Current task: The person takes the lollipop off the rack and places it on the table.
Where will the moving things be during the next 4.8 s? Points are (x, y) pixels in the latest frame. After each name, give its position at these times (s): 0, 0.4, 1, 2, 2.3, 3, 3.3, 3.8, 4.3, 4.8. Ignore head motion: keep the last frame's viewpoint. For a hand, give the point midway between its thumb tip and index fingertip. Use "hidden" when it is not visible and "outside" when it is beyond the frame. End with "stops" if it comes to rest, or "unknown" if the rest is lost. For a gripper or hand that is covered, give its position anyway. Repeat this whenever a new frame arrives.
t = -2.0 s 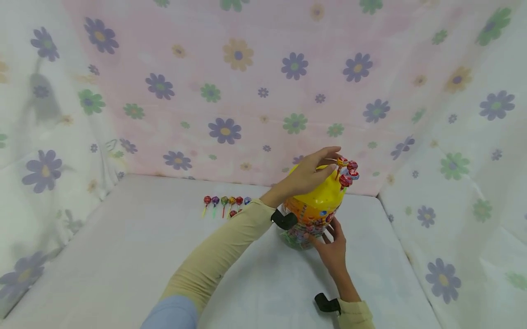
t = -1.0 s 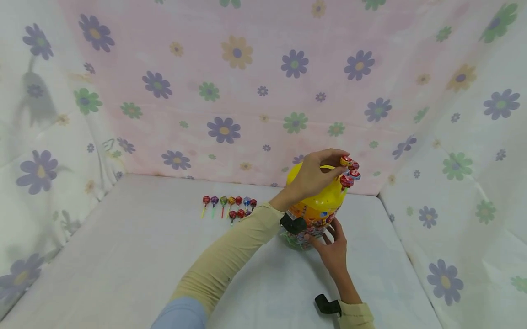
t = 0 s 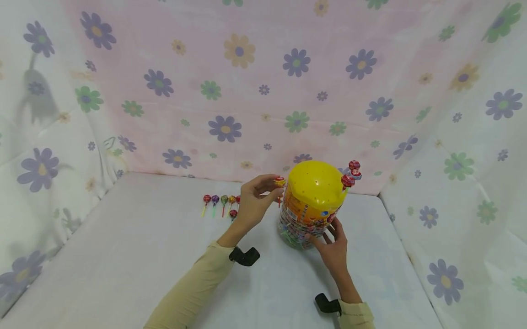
orange lollipop with red stick: (279, 183) (252, 203) (224, 214) stops
left hand: (276, 184) (248, 205) (220, 215) (220, 214) (218, 215) (278, 202) (310, 194) (335, 179) (345, 182) (345, 176)

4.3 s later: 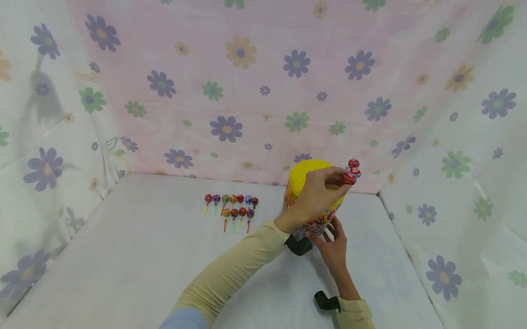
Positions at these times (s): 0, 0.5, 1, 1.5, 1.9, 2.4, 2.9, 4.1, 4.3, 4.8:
red lollipop with yellow stick: (349, 178) (348, 172) (318, 185) (287, 193) (254, 211) (222, 216) (217, 213) stops
left hand: (345, 180) (344, 174) (315, 188) (284, 194) (250, 211) (217, 217) (213, 212) (236, 203) (258, 200) (322, 185)

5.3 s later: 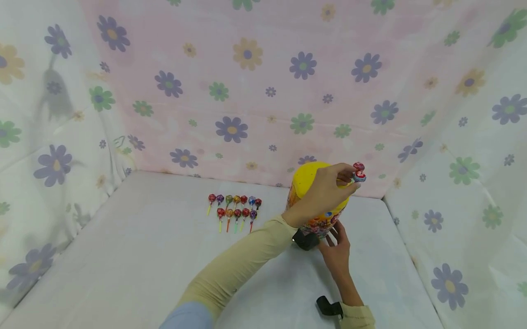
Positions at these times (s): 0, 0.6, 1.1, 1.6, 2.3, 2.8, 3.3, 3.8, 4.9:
blue lollipop with green stick: (360, 177) (361, 179) (360, 185) (306, 218) (219, 229) (211, 214) stops
left hand: (353, 179) (358, 178) (355, 186) (301, 220) (215, 229) (205, 216) (206, 213) (207, 209) (332, 174)

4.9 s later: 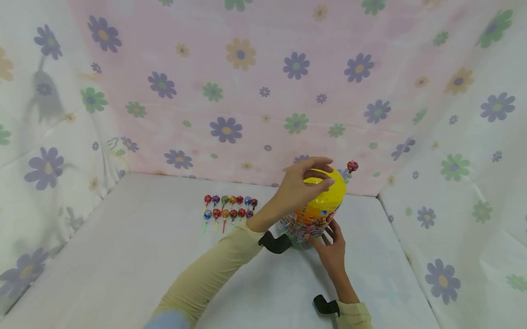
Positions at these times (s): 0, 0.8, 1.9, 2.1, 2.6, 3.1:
red lollipop with green stick: (352, 166) (353, 168) (357, 161) (352, 169) (289, 191) (223, 217)
left hand: (326, 173) (350, 168) (353, 164) (346, 172) (284, 194) (218, 219)

